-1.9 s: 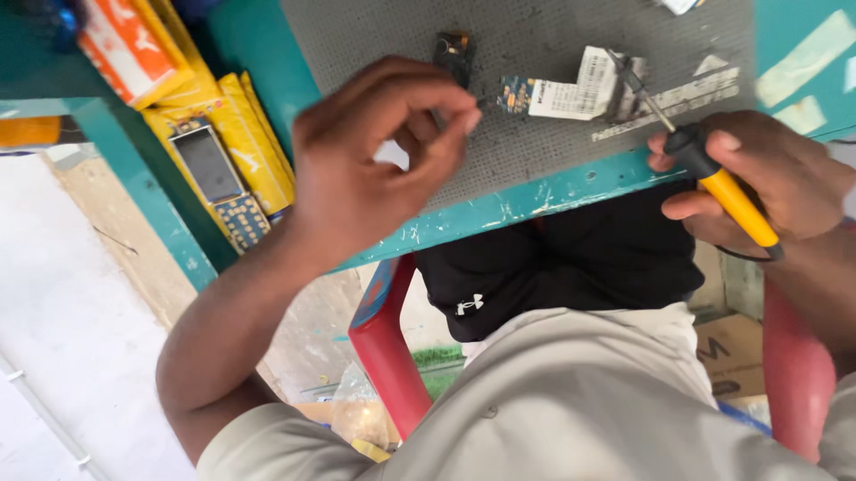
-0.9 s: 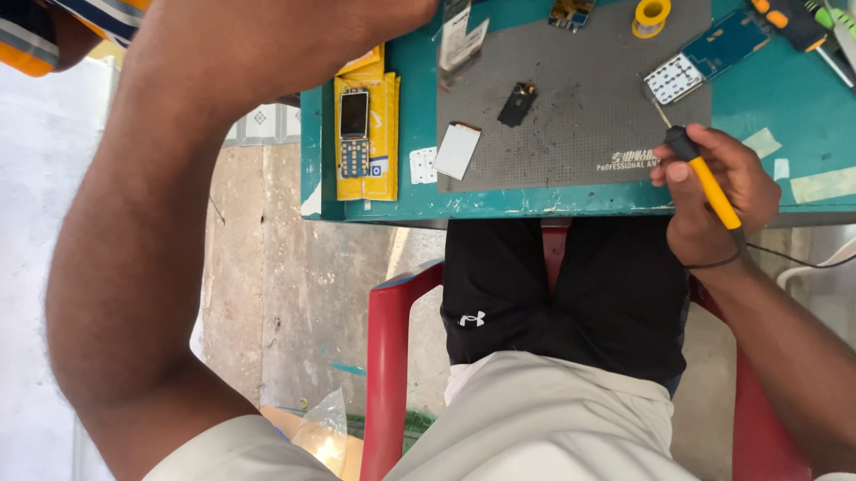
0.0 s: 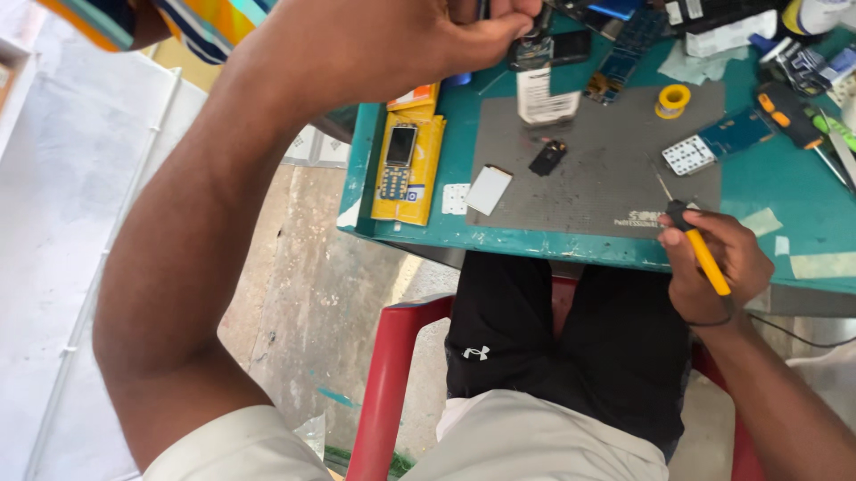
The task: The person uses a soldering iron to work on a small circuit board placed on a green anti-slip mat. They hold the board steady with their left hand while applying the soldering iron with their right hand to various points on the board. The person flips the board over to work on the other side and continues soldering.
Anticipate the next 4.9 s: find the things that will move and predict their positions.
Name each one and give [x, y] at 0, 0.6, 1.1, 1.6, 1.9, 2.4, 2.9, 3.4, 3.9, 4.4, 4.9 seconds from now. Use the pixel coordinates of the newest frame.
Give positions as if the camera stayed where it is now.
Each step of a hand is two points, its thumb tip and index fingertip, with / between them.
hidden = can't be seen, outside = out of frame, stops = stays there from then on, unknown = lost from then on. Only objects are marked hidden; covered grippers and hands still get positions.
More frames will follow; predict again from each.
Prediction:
yellow-handled soldering iron: [689, 228] [697, 227] [704, 233] [757, 237] [770, 243] [783, 268] [782, 277] [772, 273] [784, 269] [786, 273] [701, 268]
L-shaped circuit board with white label: [536, 94] [536, 119] [550, 125] [629, 193] [624, 201] [579, 233] [594, 234] [602, 236] [632, 206] [623, 233] [599, 206]
left hand: [516, 30]/[502, 14] [516, 64]/[483, 45] [547, 66]/[540, 49] [642, 162]/[642, 145] [604, 153]/[604, 147] [519, 205]/[523, 195] [580, 258]/[593, 231] [582, 258]/[602, 221] [609, 255]/[618, 247] [618, 293]/[597, 230] [568, 246]/[579, 200]
right hand: [668, 228]/[693, 217] [679, 229]/[700, 218] [682, 232]/[706, 223] [738, 237]/[765, 230] [755, 244]/[783, 237] [765, 273]/[788, 258] [765, 280]/[791, 259] [755, 282]/[788, 263] [774, 277]/[798, 262] [776, 278]/[798, 266] [678, 266]/[704, 252]

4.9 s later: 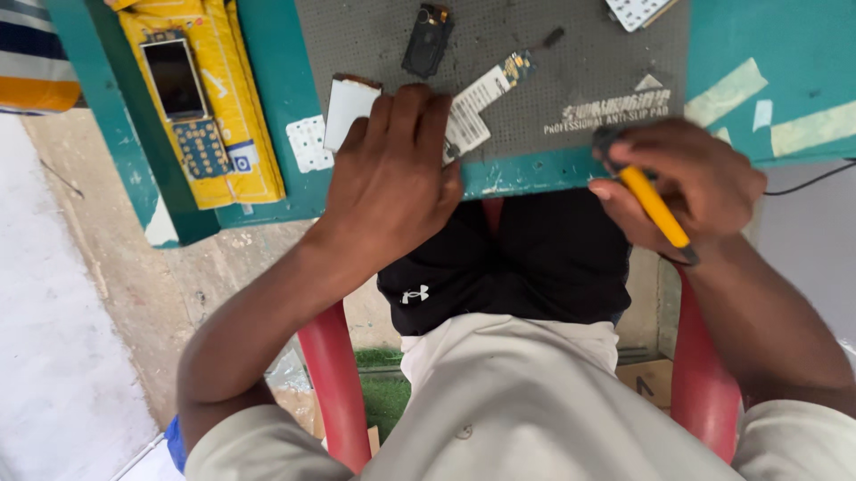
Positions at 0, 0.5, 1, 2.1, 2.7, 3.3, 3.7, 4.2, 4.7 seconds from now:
yellow-handled soldering iron: [625, 167] [606, 160] stops
L-shaped circuit board with white label: [476, 99] [486, 75] stops
left hand: [452, 169]/[445, 101] [467, 134]/[447, 84] [453, 111]/[439, 99] [437, 112]/[436, 99] stops
right hand: [595, 169]/[628, 143] [589, 150]/[611, 136] [591, 165]/[602, 135] [596, 172]/[599, 140] [595, 175]/[605, 149] [595, 176]/[601, 141] stops

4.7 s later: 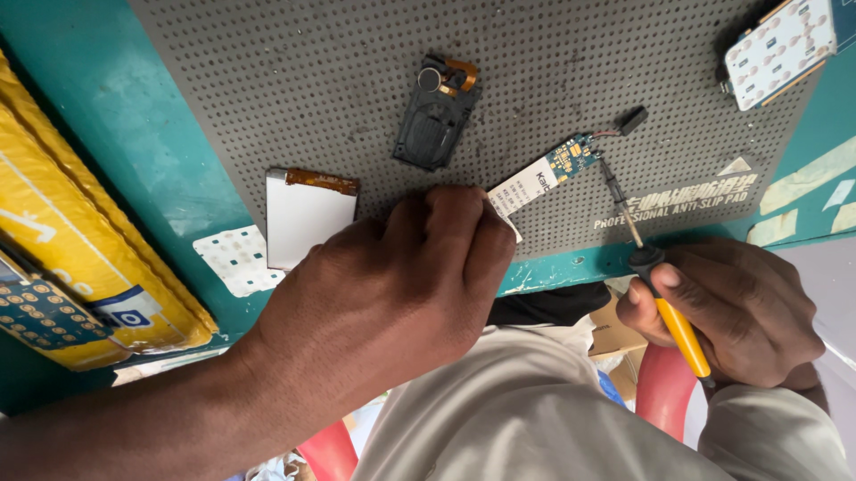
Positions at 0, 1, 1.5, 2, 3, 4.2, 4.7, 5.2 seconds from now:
yellow-handled soldering iron: [655, 283] [657, 283] [655, 283] [658, 280] [684, 274] [672, 260] stops
L-shaped circuit board with white label: [516, 192] [518, 192] [515, 193] [515, 192] [504, 240] [474, 254] stops
black plastic speaker module: [436, 112] [436, 112] [436, 112] [436, 112] [420, 87] hidden hidden hidden
left hand: [441, 245]/[437, 233] [445, 243]/[436, 236] [442, 243]/[436, 237] [441, 242]/[435, 233] [485, 238]/[463, 219] [402, 168]/[385, 183] [412, 166]/[398, 172] [426, 163]/[417, 147]
right hand: [636, 279]/[660, 267] [634, 274]/[660, 266] [631, 274]/[657, 267] [634, 273]/[662, 265] [659, 261]/[700, 254] [650, 268]/[664, 254] [651, 270]/[662, 252] [655, 268]/[662, 245]

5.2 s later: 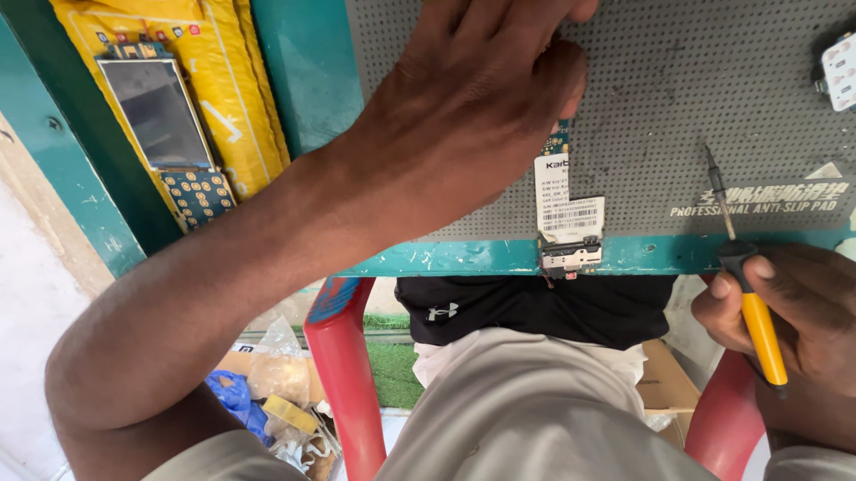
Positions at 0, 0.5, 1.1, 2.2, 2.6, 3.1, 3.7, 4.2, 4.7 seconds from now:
yellow-handled soldering iron: [744, 281] [741, 283] [736, 281] [730, 286] [715, 289] [718, 282] stops
L-shaped circuit board with white label: [554, 195] [553, 196] [549, 201] [602, 168] [609, 197] [613, 209] [608, 212] stops
left hand: [527, 107]/[523, 91] [514, 138]/[537, 101] [536, 105]/[617, 50] [556, 186]/[591, 126] [614, 142]/[654, 96] [622, 135]/[605, 114] [618, 130]/[608, 112] [613, 134]/[609, 112] [611, 132]/[605, 111]
right hand: [722, 286]/[732, 256] [726, 286]/[726, 246] [720, 283]/[740, 262] [713, 281]/[748, 262] [690, 294]/[732, 272] [686, 293]/[731, 263] stops

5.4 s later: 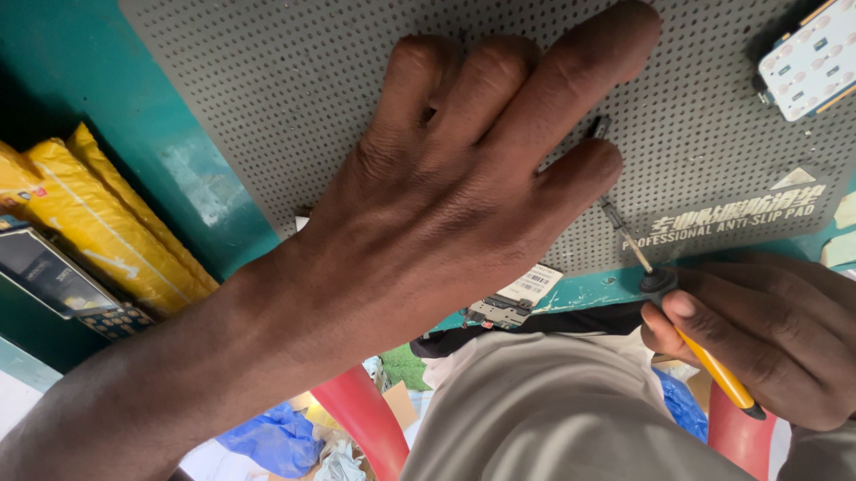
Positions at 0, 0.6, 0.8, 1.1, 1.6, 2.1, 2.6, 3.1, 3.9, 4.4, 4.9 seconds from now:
yellow-handled soldering iron: [669, 307] [670, 306] [673, 305] [703, 307] [747, 321] [722, 318] [715, 322] [713, 322] [710, 317] [721, 245] [685, 233]
L-shaped circuit board with white label: [530, 282] [532, 282] [531, 282] [530, 282] [510, 259] [491, 237] stops
left hand: [518, 190]/[499, 174] [519, 190]/[499, 176] [515, 189]/[498, 175] [519, 190]/[513, 161] [554, 253]/[563, 205] [571, 246]/[578, 199] [591, 245]/[593, 217] [576, 222]/[584, 213] [274, 242]/[235, 222] [166, 450]/[91, 469] outside
right hand: [644, 307]/[673, 293] [647, 301]/[676, 293] [646, 301]/[680, 290] [676, 319]/[712, 294] [777, 311]/[748, 287] [708, 306]/[736, 284] [678, 322]/[718, 309] [678, 320]/[717, 310] [687, 309]/[723, 298] [693, 246]/[733, 235] [658, 236]/[691, 219]

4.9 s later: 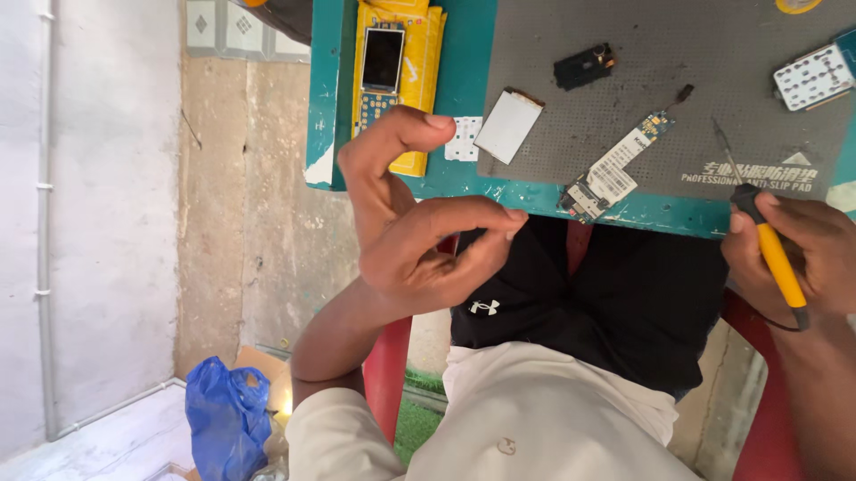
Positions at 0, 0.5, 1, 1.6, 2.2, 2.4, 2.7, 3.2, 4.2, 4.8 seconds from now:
yellow-handled soldering iron: [758, 218] [742, 214] [753, 218] [757, 233] [740, 243] [729, 239] [725, 233] [733, 247] [726, 230] [727, 229]
left hand: [512, 212]/[504, 201] [562, 279]/[532, 246] [581, 316]/[598, 305] outside [641, 438]/[681, 403] [643, 273]/[650, 230] [609, 214]/[584, 171] [600, 224]/[588, 177] [591, 231]/[596, 182] [590, 234]/[596, 184]
right hand: [736, 221]/[766, 205] [717, 213]/[755, 199] [730, 214]/[762, 202] [736, 237]/[770, 216] [718, 254]/[738, 225] [716, 252]/[743, 221] [711, 241]/[738, 214] [714, 257]/[739, 225] [708, 239]/[736, 205] [709, 236]/[735, 207]

